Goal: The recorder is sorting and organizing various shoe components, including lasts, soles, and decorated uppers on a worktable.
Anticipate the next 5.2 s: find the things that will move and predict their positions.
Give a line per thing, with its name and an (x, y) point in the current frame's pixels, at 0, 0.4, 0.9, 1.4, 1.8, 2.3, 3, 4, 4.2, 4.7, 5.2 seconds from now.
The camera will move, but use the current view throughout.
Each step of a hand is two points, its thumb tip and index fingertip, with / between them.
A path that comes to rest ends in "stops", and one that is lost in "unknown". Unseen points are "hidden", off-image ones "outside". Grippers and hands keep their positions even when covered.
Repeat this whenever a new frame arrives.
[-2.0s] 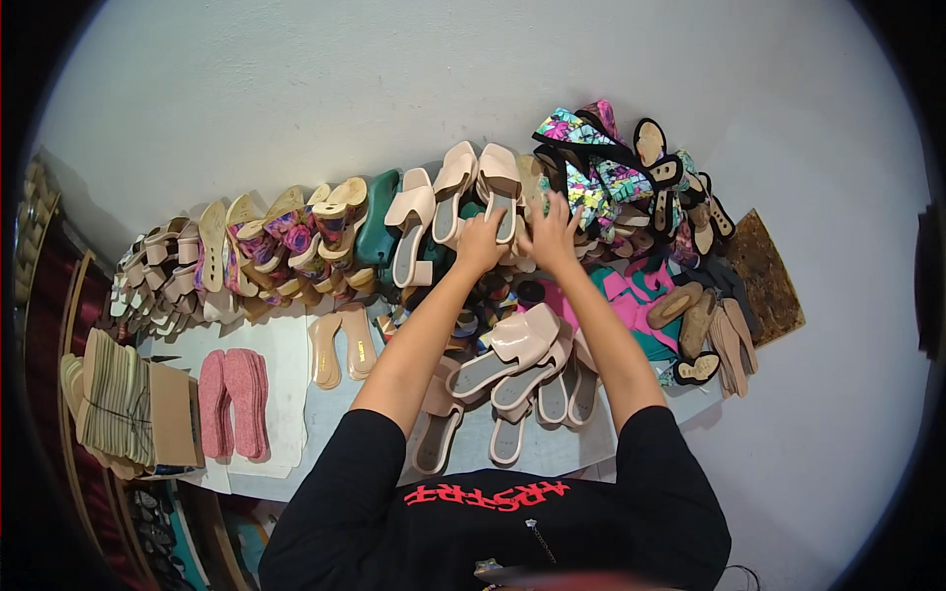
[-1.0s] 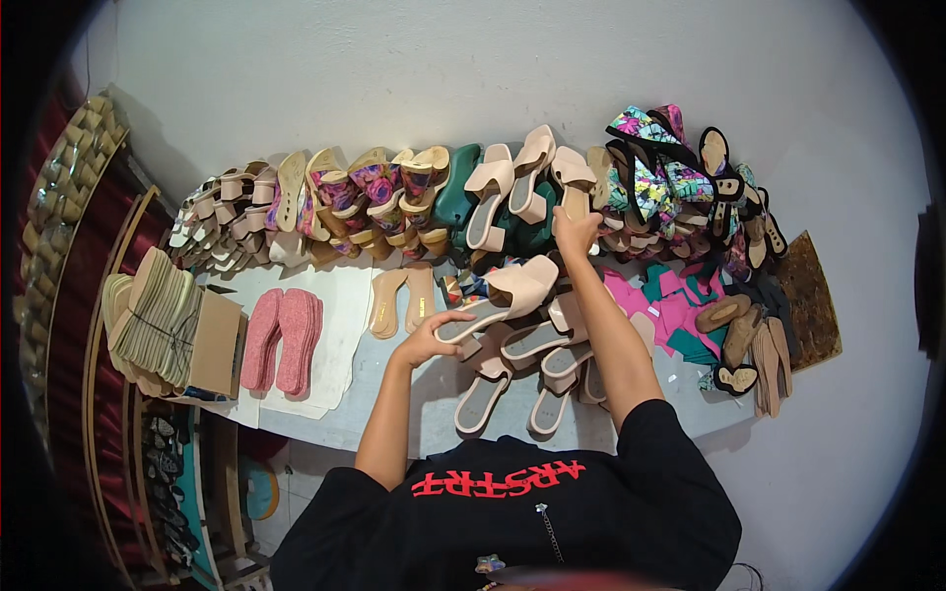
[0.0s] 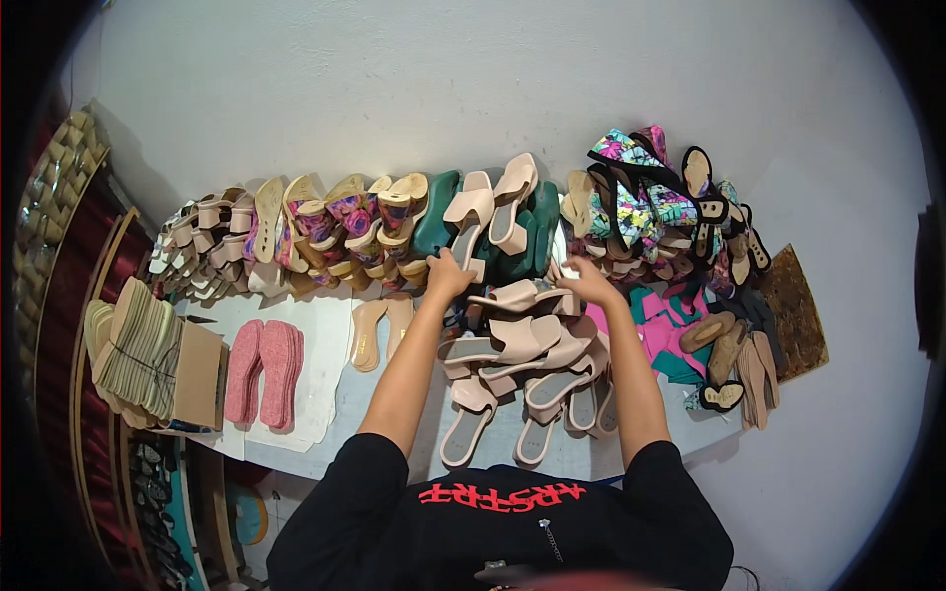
beige heeled sandal with grey footbed: (469, 219) (466, 217) (454, 189) (475, 193) (539, 190) (561, 203) (563, 200) (557, 204) stops
beige heeled sandal with grey footbed: (511, 199) (511, 197) (515, 201) (537, 208) (605, 171) (600, 191) (526, 198) (514, 199) stops
left hand: (473, 274)/(446, 253) (474, 260)/(445, 256) (470, 228)/(439, 210) (489, 233)/(463, 211) (561, 225)/(538, 205) (576, 248)/(565, 220) (508, 220)/(504, 210) (523, 246)/(513, 210) (522, 248)/(511, 207) (498, 253)/(483, 215) (481, 310)/(481, 298)
right hand: (557, 284)/(558, 267) (491, 246)/(517, 226) (508, 237)/(519, 227) (543, 241)/(540, 229) (615, 211)/(604, 202) (607, 231)/(601, 217) (530, 225)/(524, 219) (544, 253)/(552, 235) (542, 247)/(550, 229) (558, 271)/(555, 254) (554, 294)/(570, 271)

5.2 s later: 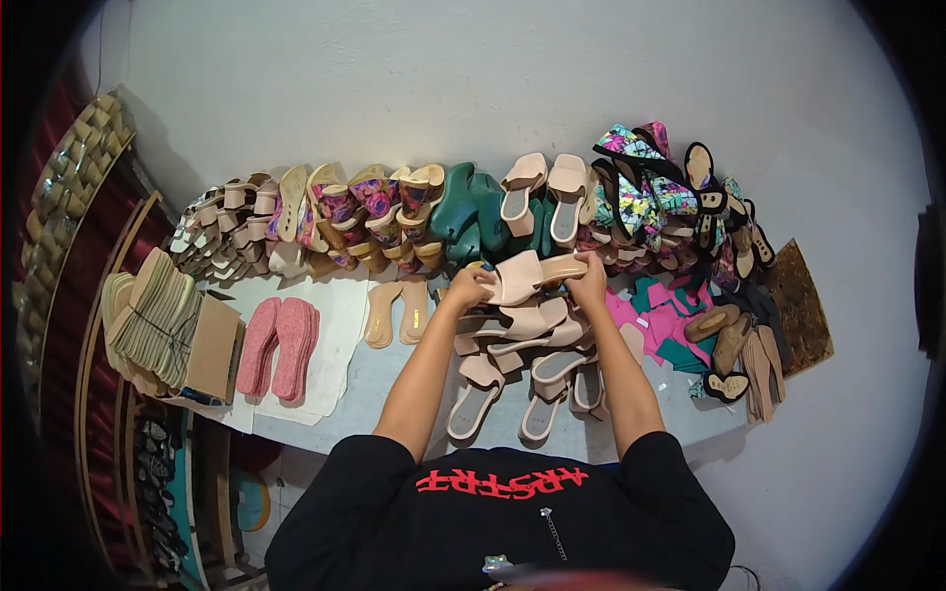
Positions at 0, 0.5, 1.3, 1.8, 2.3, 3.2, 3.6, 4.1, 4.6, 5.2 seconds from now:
beige heeled sandal with tan footbed: (529, 276) (502, 233) (485, 185) (483, 185) (487, 184) (479, 192) (483, 195) (483, 195) (482, 193) (490, 189)
beige heeled sandal with grey footbed: (513, 322) (513, 322) (513, 322) (513, 322) (513, 322) (513, 322) (512, 318) (475, 273) (426, 173) (445, 168)
left hand: (493, 292)/(494, 282) (444, 202)/(434, 203) (481, 222)/(476, 194) (482, 228)/(476, 193) (492, 224)/(483, 189) (486, 235)/(458, 203) (478, 342)/(480, 317) (458, 317)/(452, 284) (438, 238)/(423, 196) (457, 223)/(450, 188)
right hand: (562, 281)/(578, 259) (527, 281)/(544, 247) (474, 219)/(489, 193) (509, 227)/(522, 201) (522, 217)/(536, 200) (529, 240)/(554, 215) (567, 309)/(575, 302) (545, 291)/(556, 278) (466, 242)/(473, 218) (475, 225)/(489, 197)

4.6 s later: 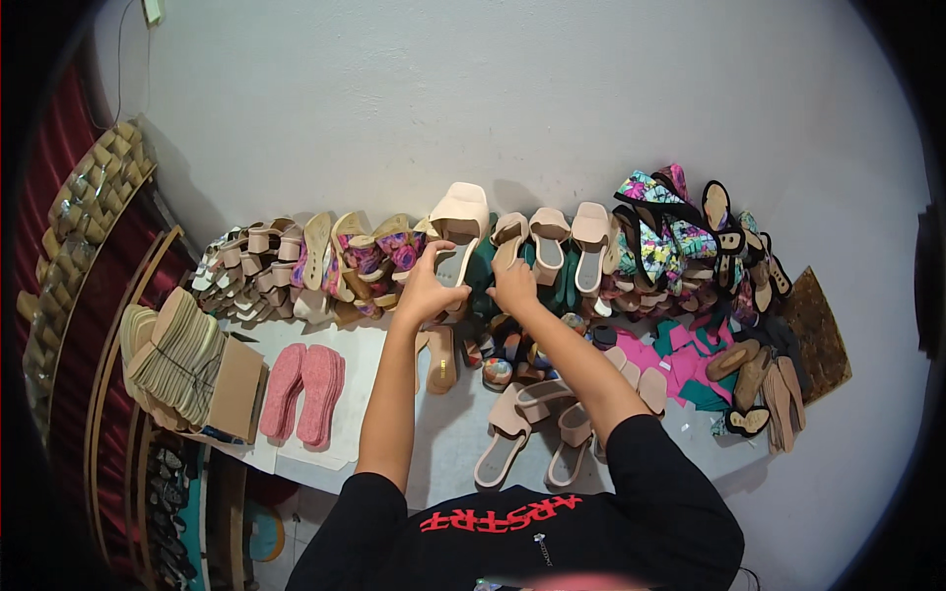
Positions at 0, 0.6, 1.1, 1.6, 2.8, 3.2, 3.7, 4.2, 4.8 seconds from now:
beige heeled sandal with tan footbed: (507, 241) (514, 237) (522, 226) (519, 228) (513, 234) stops
beige heeled sandal with grey footbed: (457, 232) (474, 223) (470, 225) (482, 228) (476, 232) stops
beige heeled sandal with grey footbed: (550, 392) (550, 392) (550, 392) (550, 392) (550, 392) (573, 377) (582, 376) (556, 340) (539, 247)
beige heeled sandal with grey footbed: (578, 415) (578, 415) (578, 415) (578, 415) (578, 415) (578, 415) (578, 415) (605, 398) (605, 346)
left hand: (467, 291)/(450, 248) (484, 273)/(476, 237) (489, 259)/(469, 231) (500, 269)/(479, 231) (518, 296)/(502, 253) (556, 397)/(559, 368) (556, 401)/(547, 363) (539, 382)/(527, 358) (539, 324)/(523, 278)
right hand: (492, 290)/(498, 266) (500, 273)/(514, 245) (510, 257)/(529, 235) (508, 262)/(535, 236) (538, 276)/(554, 246) (598, 324)/(606, 315) (625, 402)/(638, 395) (556, 430)/(587, 402) (573, 407)/(594, 392)

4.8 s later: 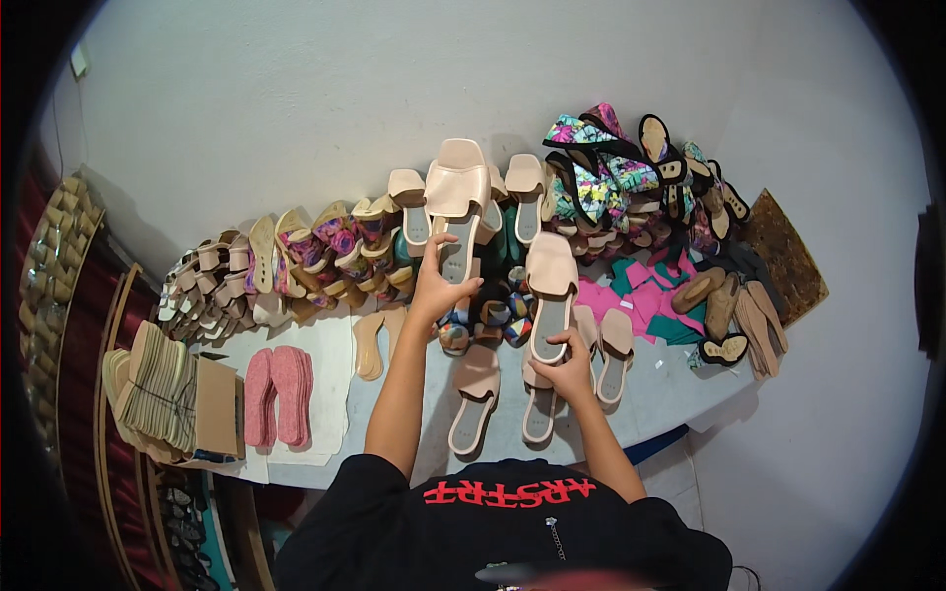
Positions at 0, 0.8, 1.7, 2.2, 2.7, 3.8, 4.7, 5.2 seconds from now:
beige heeled sandal with grey footbed: (457, 207) (470, 235) (490, 290) (507, 303) (501, 327) (426, 380) (431, 373) (431, 373)
beige heeled sandal with grey footbed: (550, 295) (538, 317) (575, 330) (575, 330) (552, 326) (514, 334) stops
beige heeled sandal with grey footbed: (587, 340) (587, 340) (587, 340) (587, 340) (587, 340) (587, 340) (577, 347) (570, 314)
beige heeled sandal with grey footbed: (613, 355) (613, 355) (616, 348) (615, 350) (612, 357) (612, 357) (615, 348) (594, 275)
left hand: (479, 284)/(454, 242) (479, 276)/(453, 252) (492, 325)/(468, 312) (503, 340)/(492, 330) (491, 360)/(481, 351) (420, 435)/(419, 419) (592, 404)/(581, 365) (577, 363)/(571, 333)
right hand: (533, 362)/(551, 344) (532, 376)/(545, 354) (598, 368)/(624, 353) (594, 378)/(617, 368) (548, 373)/(570, 357) (542, 374)/(564, 353) (597, 378)/(616, 365) (580, 338)/(608, 306)

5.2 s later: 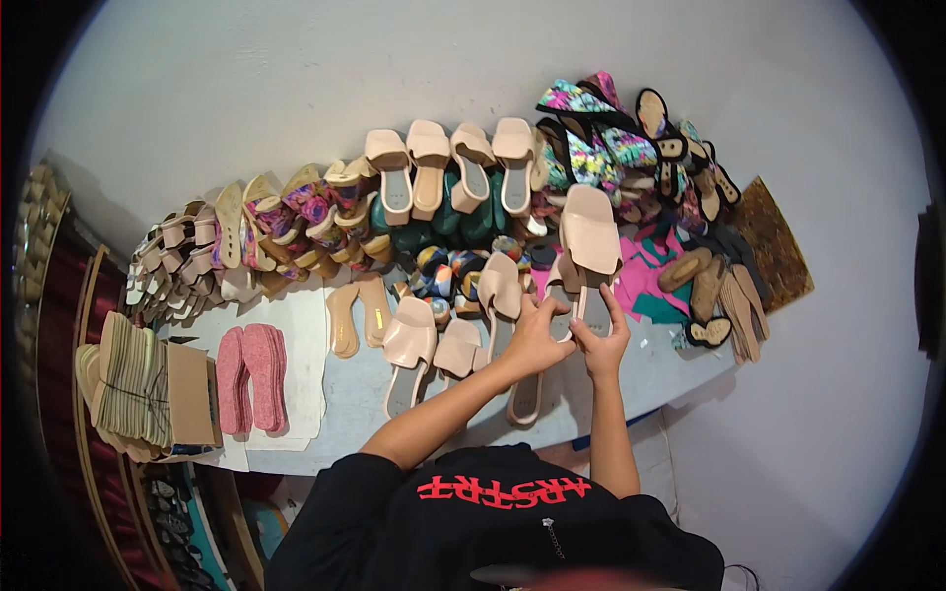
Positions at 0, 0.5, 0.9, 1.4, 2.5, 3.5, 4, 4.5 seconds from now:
beige heeled sandal with grey footbed: (408, 355) (408, 355) (408, 355) (408, 355) (402, 348) (498, 337) stops
beige heeled sandal with grey footbed: (500, 300) (500, 300) (500, 300) (500, 300) (497, 310) (499, 318) (482, 305) (445, 149)
beige heeled sandal with grey footbed: (457, 355) (457, 355) (457, 355) (457, 355) (457, 355) (459, 373) (418, 371) (382, 153)
beige heeled sandal with grey footbed: (562, 293) (464, 116) (472, 131) (474, 137) (472, 166) stops
beige heeled sandal with grey footbed: (591, 256) (524, 129) (515, 132) (510, 145) stops
left hand: (567, 345)/(561, 312) (497, 186)/(487, 160) (498, 185)/(486, 151) (497, 193)/(476, 155) (410, 394)/(386, 377) (462, 405)/(457, 398) (386, 375)/(396, 379) (380, 180)/(387, 175)
right hand: (572, 319)/(601, 287) (515, 165)/(535, 145) (518, 165)/(538, 145) (512, 169)/(529, 150) (485, 344)/(511, 310) (508, 328)/(515, 302) (498, 320)/(501, 288) (462, 171)/(474, 159)

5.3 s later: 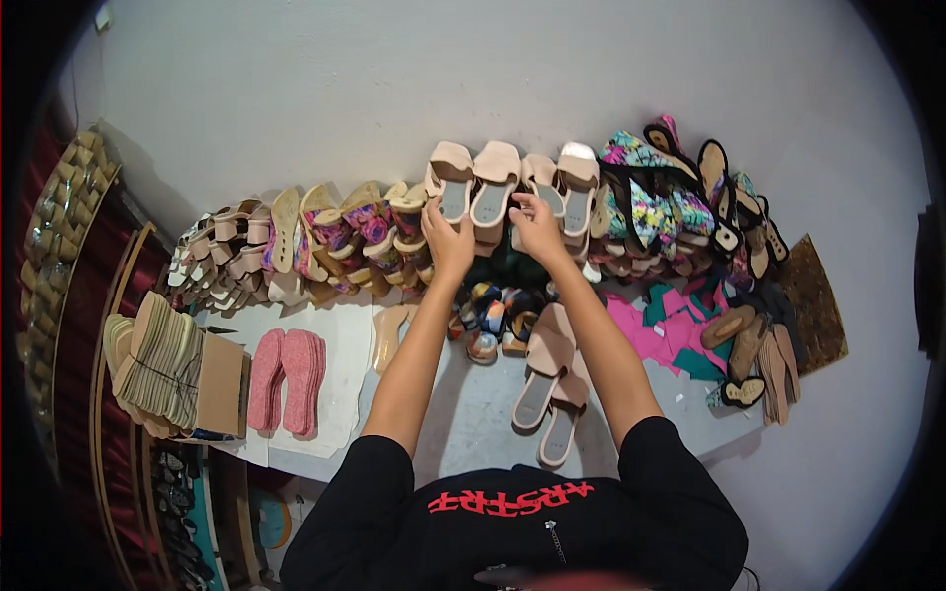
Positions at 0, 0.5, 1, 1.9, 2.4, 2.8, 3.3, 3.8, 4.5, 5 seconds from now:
beige heeled sandal with grey footbed: (544, 365) (553, 360) (546, 359) (493, 161) (497, 176) (496, 177) (492, 184) stops
beige heeled sandal with grey footbed: (492, 185) (491, 228) stops
beige heeled sandal with grey footbed: (563, 414) (563, 414) (572, 407) (568, 175) (547, 176) stops
left hand: (469, 217)/(445, 200) (538, 402)/(526, 395) (526, 384)/(529, 390) (482, 171)/(486, 185) (486, 163)/(477, 176) (502, 187)/(483, 164) (537, 320)/(518, 290) (509, 470)/(526, 415) (567, 428)/(541, 403) (644, 428)/(622, 409)
right hand: (516, 212)/(520, 199) (587, 383)/(608, 378) (575, 422)/(574, 425) (580, 181)/(581, 168) (561, 169)/(559, 169) (553, 186)/(587, 177) (563, 314)/(586, 296) (537, 449)/(552, 429) (593, 444)/(591, 431) (707, 407)/(726, 380)

